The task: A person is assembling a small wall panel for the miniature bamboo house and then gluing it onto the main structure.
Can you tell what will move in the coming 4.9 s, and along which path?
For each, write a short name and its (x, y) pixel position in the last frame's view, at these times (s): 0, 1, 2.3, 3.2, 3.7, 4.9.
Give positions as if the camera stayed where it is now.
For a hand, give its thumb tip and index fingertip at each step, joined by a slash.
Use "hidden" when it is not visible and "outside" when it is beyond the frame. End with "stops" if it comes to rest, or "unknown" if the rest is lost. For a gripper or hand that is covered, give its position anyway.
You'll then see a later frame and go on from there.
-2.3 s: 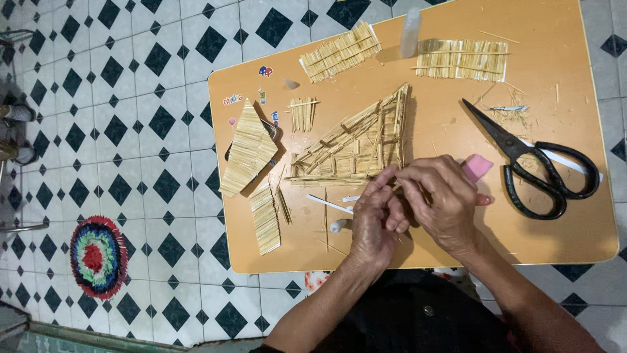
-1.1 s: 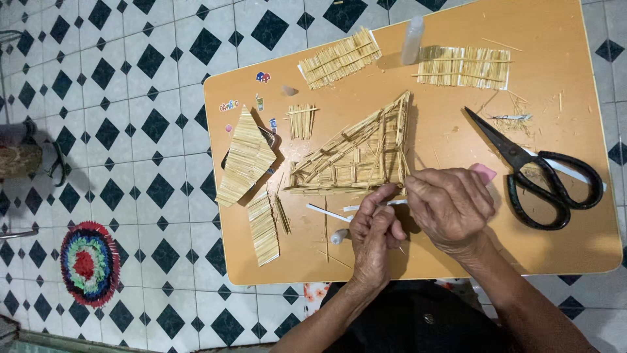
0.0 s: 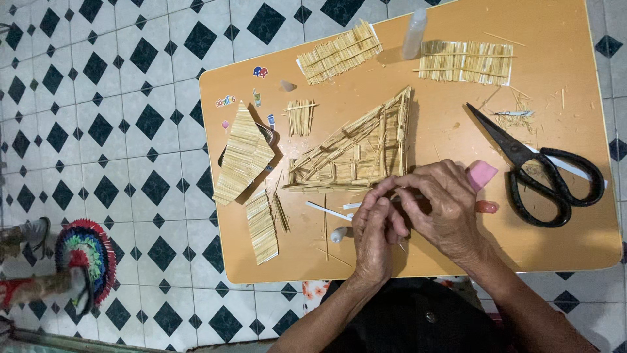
left hand: (384, 202)/(393, 180) (387, 200)/(394, 179) (392, 206)/(395, 195) (396, 209)/(398, 196) (405, 215)/(402, 201) (409, 219)/(397, 202)
right hand: (399, 184)/(401, 181) (427, 176)/(425, 166) (415, 156)/(430, 139) (405, 191)/(418, 175) (436, 184)/(438, 182) (438, 149)/(432, 142)

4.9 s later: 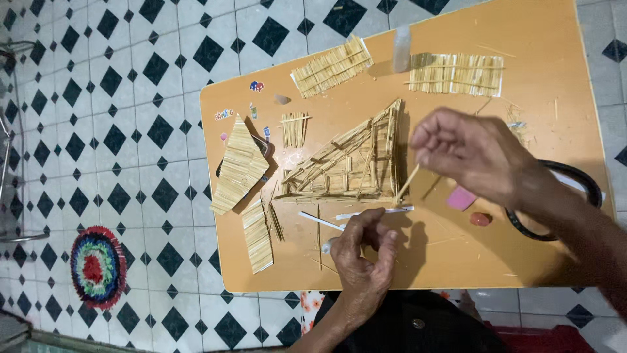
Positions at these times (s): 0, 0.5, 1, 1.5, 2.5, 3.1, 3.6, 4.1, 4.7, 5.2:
thin bamboo stick: (409, 181) (392, 174) (385, 166) (387, 156) (387, 166) (388, 167) (388, 164) stops
left hand: (393, 230)/(382, 213) (392, 227)/(377, 194) (374, 201)/(374, 191) (393, 187)/(392, 177) (394, 232)/(376, 205) (395, 224)/(388, 197) (401, 219)/(392, 191) stops
right hand: (423, 160)/(418, 153) (394, 148)/(385, 135) (399, 145)/(384, 132) (400, 144)/(386, 131) (401, 148)/(384, 136) (405, 148)/(386, 135) (402, 147)/(385, 132) (398, 147)/(384, 136) (399, 146)/(386, 136) (406, 133)/(392, 127)

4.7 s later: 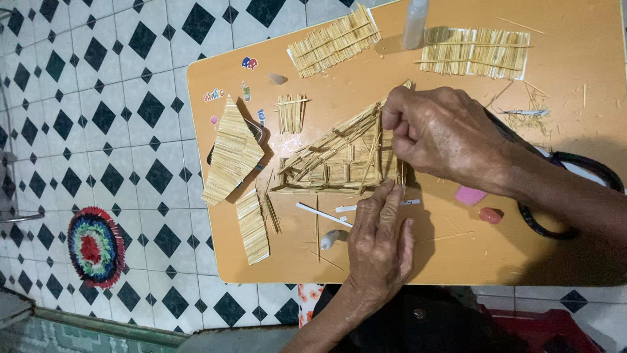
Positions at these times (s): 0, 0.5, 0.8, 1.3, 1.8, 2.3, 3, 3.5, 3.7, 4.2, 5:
thin bamboo stick: (394, 155) (397, 154) (393, 158) (393, 158) (397, 161) (398, 163) (399, 165) (397, 164) stops
left hand: (407, 216)/(399, 186) (407, 216)/(399, 186) (407, 219)/(400, 187) (406, 217)/(399, 188) (403, 215)/(400, 187) (404, 215)/(401, 188) (399, 221)/(385, 192) (403, 215)/(395, 180) (403, 212)/(396, 180) (404, 219)/(392, 180) (402, 219)/(387, 181)
right hand: (409, 137)/(395, 125) (418, 122)/(403, 115) (411, 135)/(389, 130) (412, 131)/(387, 132) (424, 144)/(392, 138) (421, 145)/(393, 147) (418, 142)/(394, 148) (417, 142)/(394, 149) (416, 141)/(395, 150) (405, 152)/(394, 152) (396, 155)/(394, 155)

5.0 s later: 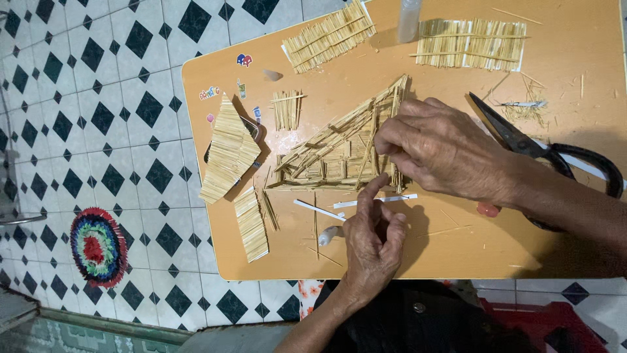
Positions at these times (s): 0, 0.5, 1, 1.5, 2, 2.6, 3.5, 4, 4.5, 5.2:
left hand: (399, 214)/(383, 176) (402, 214)/(389, 173) (406, 217)/(389, 170) (403, 218)/(389, 173) (399, 219)/(390, 177) (404, 219)/(395, 181) (405, 224)/(393, 178) (403, 225)/(388, 175) (405, 224)/(391, 175) (403, 226)/(384, 175)
right hand: (392, 149)/(389, 149) (421, 148)/(412, 145) (435, 178)/(427, 158) (430, 152)/(400, 126) (435, 169)/(413, 139) (417, 190)/(402, 174) (420, 189)/(406, 173) (421, 190)/(411, 175) (421, 191)/(411, 178) (427, 191)/(427, 174)

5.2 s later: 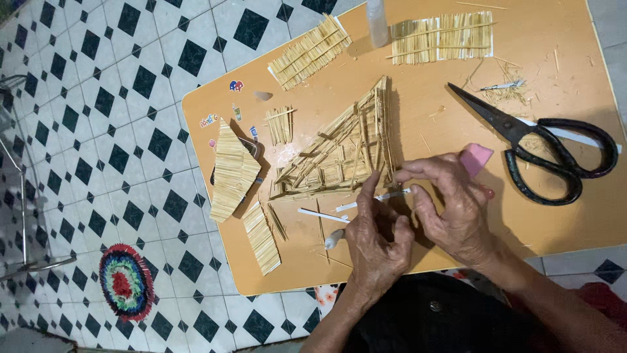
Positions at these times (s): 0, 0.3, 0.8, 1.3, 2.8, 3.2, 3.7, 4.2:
left hand: (399, 219)/(373, 172) (400, 216)/(366, 172) (407, 216)/(363, 167) (403, 218)/(361, 160) (405, 215)/(370, 169) (403, 216)/(365, 170) (401, 219)/(362, 163) (400, 221)/(358, 166)
right hand: (415, 182)/(413, 165) (417, 162)/(411, 144) (392, 140)/(373, 128) (402, 140)/(373, 134) (390, 154)/(394, 164) (397, 154)/(393, 154) (405, 154)/(393, 159) (407, 155)/(394, 161)

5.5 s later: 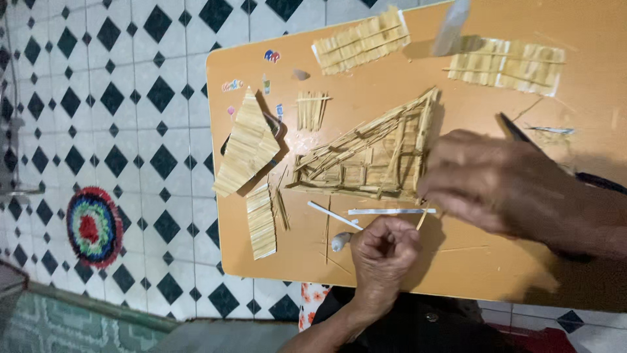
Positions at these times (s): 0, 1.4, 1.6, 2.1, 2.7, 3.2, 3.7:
thin bamboo stick: (422, 219) (420, 176) stops
left hand: (412, 236)/(414, 238) (412, 217)/(403, 200) (418, 211)/(409, 192) (417, 196)/(412, 194) stops
right hand: (433, 200)/(425, 190) (435, 154)/(451, 162) (436, 154)/(452, 160) (430, 154)/(437, 155) (438, 145)/(458, 148) (425, 144)/(439, 147) (439, 138)/(449, 146)

